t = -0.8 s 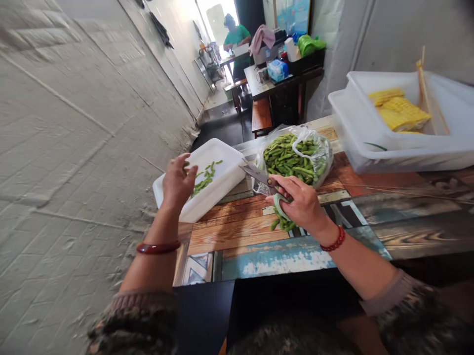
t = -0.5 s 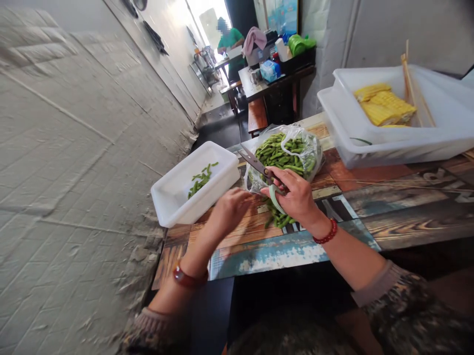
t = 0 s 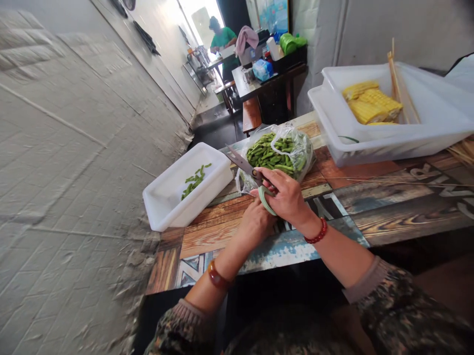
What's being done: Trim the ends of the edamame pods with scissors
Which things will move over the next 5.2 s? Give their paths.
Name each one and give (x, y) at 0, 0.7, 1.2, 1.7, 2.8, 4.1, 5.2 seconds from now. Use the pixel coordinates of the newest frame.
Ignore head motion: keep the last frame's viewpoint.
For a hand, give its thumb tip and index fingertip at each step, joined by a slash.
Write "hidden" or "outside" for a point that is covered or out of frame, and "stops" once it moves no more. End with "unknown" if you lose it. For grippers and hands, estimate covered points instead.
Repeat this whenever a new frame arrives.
scissors with pale green handles: (254, 175) (248, 181) (245, 191) (240, 200) (242, 196) (239, 205) (242, 196)
handful of green edamame pods: hidden (225, 207) (217, 197) (211, 206) (218, 204) (228, 202) (213, 198)
left hand: (278, 217)/(284, 212) (229, 201)/(229, 201) (221, 195)/(227, 190) (222, 201)/(228, 202) (227, 207)/(227, 199) (227, 204)/(231, 217) (216, 198)/(217, 195)
right hand: (256, 189)/(253, 170) (248, 198)/(246, 179) (246, 204)/(241, 186) (245, 209)/(238, 194) (247, 209)/(240, 192) (246, 216)/(236, 200) (245, 208)/(241, 192)

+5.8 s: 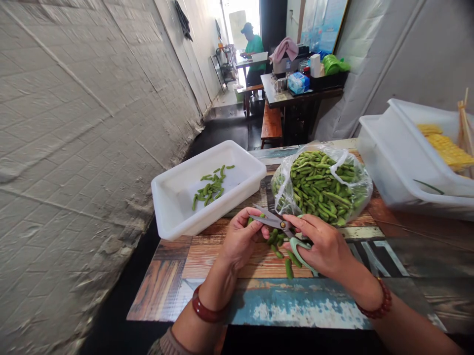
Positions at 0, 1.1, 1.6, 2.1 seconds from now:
scissors with pale green handles: (283, 225) (289, 219) (297, 213) (305, 214)
handful of green edamame pods: (256, 219) (258, 217) (258, 233) (259, 250)
left hand: (265, 220)/(262, 218) (264, 214)/(265, 213) (273, 256)/(275, 255) (266, 244)/(262, 248)
right hand: (289, 240)/(284, 217) (292, 238)/(288, 215) (296, 235)/(296, 211) (304, 235)/(304, 210)

